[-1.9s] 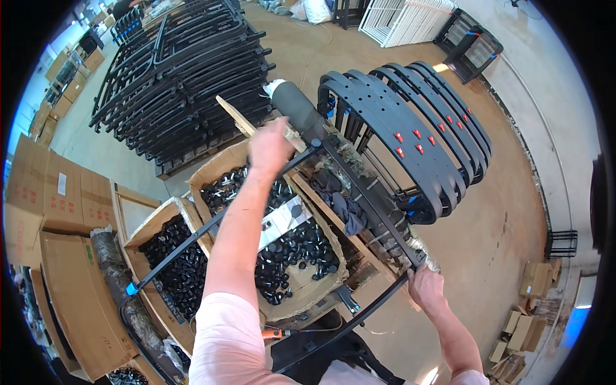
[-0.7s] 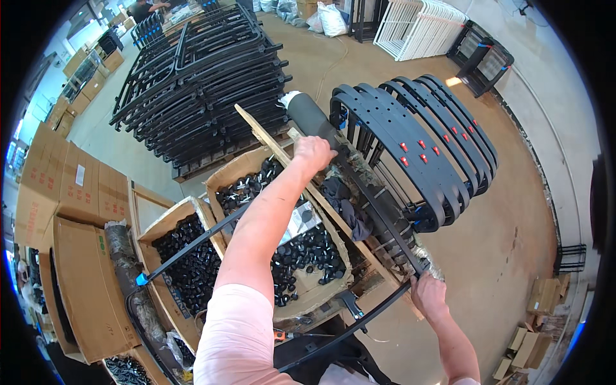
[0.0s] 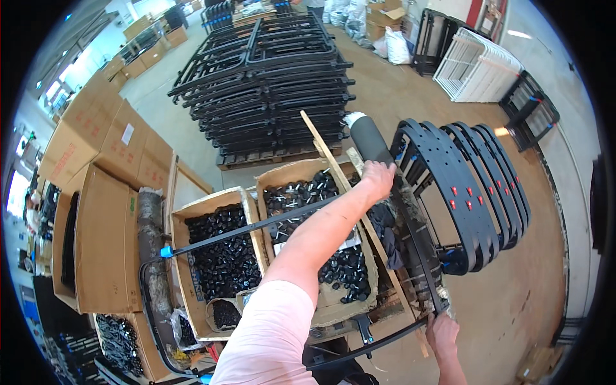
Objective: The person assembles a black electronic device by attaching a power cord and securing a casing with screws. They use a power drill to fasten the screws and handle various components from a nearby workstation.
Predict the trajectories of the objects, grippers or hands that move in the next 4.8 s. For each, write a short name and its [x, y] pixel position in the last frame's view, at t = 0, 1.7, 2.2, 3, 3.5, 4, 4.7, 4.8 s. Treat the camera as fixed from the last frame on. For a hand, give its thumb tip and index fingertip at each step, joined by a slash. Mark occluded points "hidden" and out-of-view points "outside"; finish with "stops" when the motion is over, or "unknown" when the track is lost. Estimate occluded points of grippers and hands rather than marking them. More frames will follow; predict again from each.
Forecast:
black tubular metal frame with blue clips: [265, 222] [280, 224] [254, 223] [254, 223] [254, 223] [244, 226] [234, 226] [238, 225]
black round screw-in foot: hidden [296, 175] [311, 279] [261, 349] [244, 359] [261, 376] [262, 378] [267, 376]
black round screw-in foot: hidden hidden [318, 278] [267, 350] [271, 242] [255, 215] [251, 215] [257, 212]
left hand: [387, 179]/[383, 174] [295, 178]/[290, 181] [311, 279]/[314, 287] [259, 347]/[268, 344] [244, 361]/[250, 354] [262, 378]/[258, 366] [265, 382]/[260, 370] [270, 381]/[265, 369]
right hand: [432, 316]/[441, 321] [432, 315]/[440, 324] [342, 295]/[344, 265] [264, 355]/[265, 340] [271, 254]/[270, 239] [257, 220]/[253, 212] [252, 220]/[260, 215] [251, 216]/[264, 208]

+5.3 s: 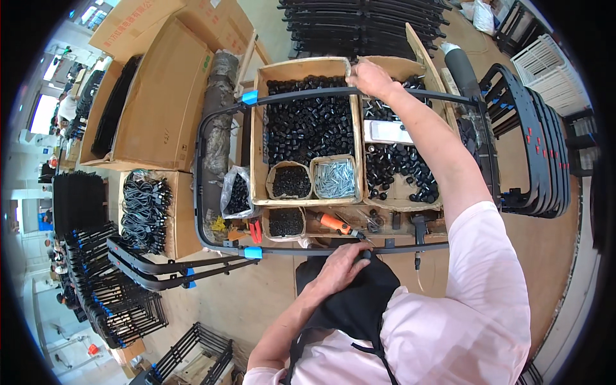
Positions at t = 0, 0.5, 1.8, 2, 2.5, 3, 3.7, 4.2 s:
black round screw-in foot: [366, 253] [371, 252] [369, 245] [374, 252] [379, 245] [374, 244] [373, 246] [373, 249]
left hand: [367, 264]/[368, 248] [371, 260]/[379, 244] [377, 257]/[374, 239] [374, 262]/[378, 245] [381, 256]/[378, 237] [374, 254]/[380, 242] [375, 258]/[376, 241] [378, 262]/[378, 237]
right hand: [348, 82]/[354, 77] [362, 84]/[362, 81] [347, 78]/[358, 77] [349, 81]/[364, 83] [356, 79]/[362, 71] [352, 77]/[363, 73] [368, 79]/[368, 75] [371, 79]/[373, 76]

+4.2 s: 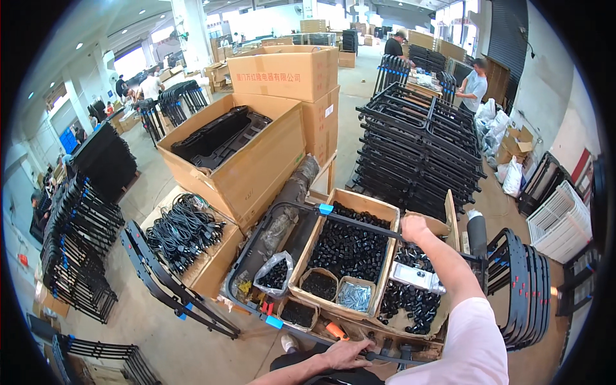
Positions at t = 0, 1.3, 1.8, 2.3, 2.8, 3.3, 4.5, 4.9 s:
black tubular metal frame with blue clips: [383, 231] [386, 231] [382, 232] [389, 234] [366, 233] [368, 237] [365, 235] [359, 230]
left hand: [371, 364]/[376, 346] [371, 365]/[379, 342] [367, 363]/[374, 350] [307, 310]/[306, 303] [277, 312]/[280, 306] [281, 324]/[283, 314] [272, 324]/[275, 316] [269, 321]/[271, 310]
right hand: [409, 231]/[411, 228] [405, 233]/[406, 232] [395, 236]/[398, 228] [367, 345]/[367, 334] [377, 346]/[391, 351] [393, 359]/[406, 354] [387, 363]/[390, 360] [388, 356]/[393, 352]

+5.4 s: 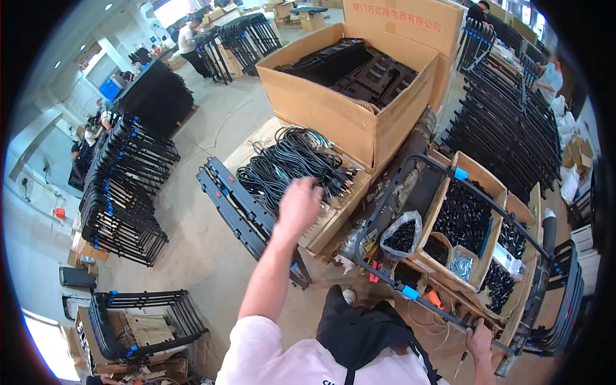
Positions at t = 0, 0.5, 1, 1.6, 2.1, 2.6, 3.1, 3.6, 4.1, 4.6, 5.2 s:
black power cord: hidden hidden hidden hidden [284, 174] [258, 145] [312, 169] [418, 262] [429, 266] [414, 290] [362, 307]
left hand: [317, 189]/[310, 184] [275, 171]/[269, 171] [300, 156]/[291, 172] [318, 161]/[303, 167] [290, 170]/[285, 169] [276, 141]/[275, 146] [314, 171]/[310, 155] [419, 274]/[418, 280] [428, 282]/[426, 297] [376, 304]/[376, 297] [363, 255]/[372, 272]
right hand: [470, 332]/[480, 322] [467, 332]/[478, 323] [468, 333]/[476, 326] [466, 329]/[475, 320] [467, 331]/[475, 325] [466, 332]/[472, 327] [476, 293]/[481, 288] [440, 229]/[422, 235] [469, 189]/[467, 197] [461, 232]/[445, 233] [366, 315]/[363, 314]

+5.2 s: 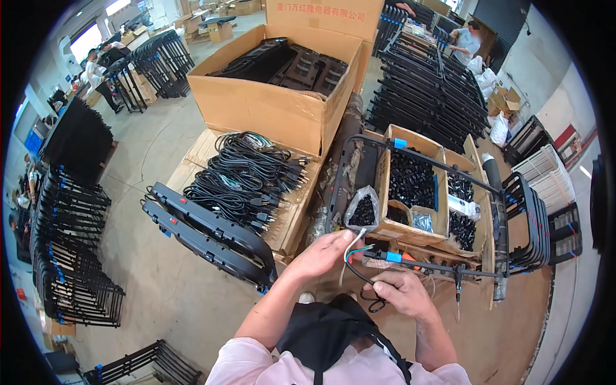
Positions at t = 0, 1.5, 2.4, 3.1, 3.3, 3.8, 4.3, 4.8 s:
black power cord: [368, 281] [347, 287] [344, 278] [342, 281] [340, 282] [341, 284] [341, 282] [340, 274]
left hand: [350, 233]/[361, 248] [342, 271]/[344, 274] [343, 261]/[345, 266] [342, 261]/[344, 268] [341, 262]/[342, 270] [341, 265]/[344, 270] [340, 265]/[341, 270] [325, 275]/[320, 272]
right hand: [376, 286]/[370, 287] [351, 276]/[343, 286] [349, 272]/[343, 280] [345, 285]/[341, 289] [343, 286]/[338, 288] [342, 291]/[337, 295] [344, 287]/[340, 293] [346, 278]/[338, 283]

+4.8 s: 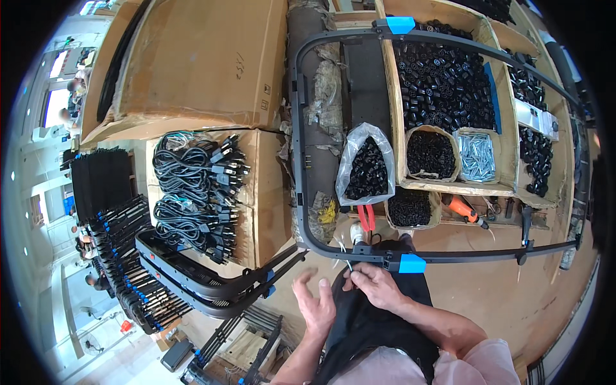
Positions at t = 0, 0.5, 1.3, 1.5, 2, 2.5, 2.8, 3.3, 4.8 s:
black power cord: [348, 266] [342, 269] [356, 219] [343, 213] [338, 201] [341, 205] [345, 201] [342, 202] [346, 222]
small black cord clip: hidden hidden hidden hidden hidden hidden hidden [361, 161] [342, 255]
left hand: [323, 279]/[318, 270] [347, 280]/[353, 282] [347, 261]/[355, 256] [350, 256]/[357, 254] [346, 246]/[355, 245] [351, 243]/[359, 243] [353, 243]/[362, 241] [354, 242]/[363, 241] [357, 240]/[359, 237]
right hand: [354, 274]/[348, 277] [354, 268]/[363, 265] [378, 150]/[370, 155] [347, 189]/[356, 195] [321, 171]/[336, 173] [336, 173]/[346, 172] [377, 164]/[377, 161] [362, 168]/[367, 159] [345, 261]/[346, 252]

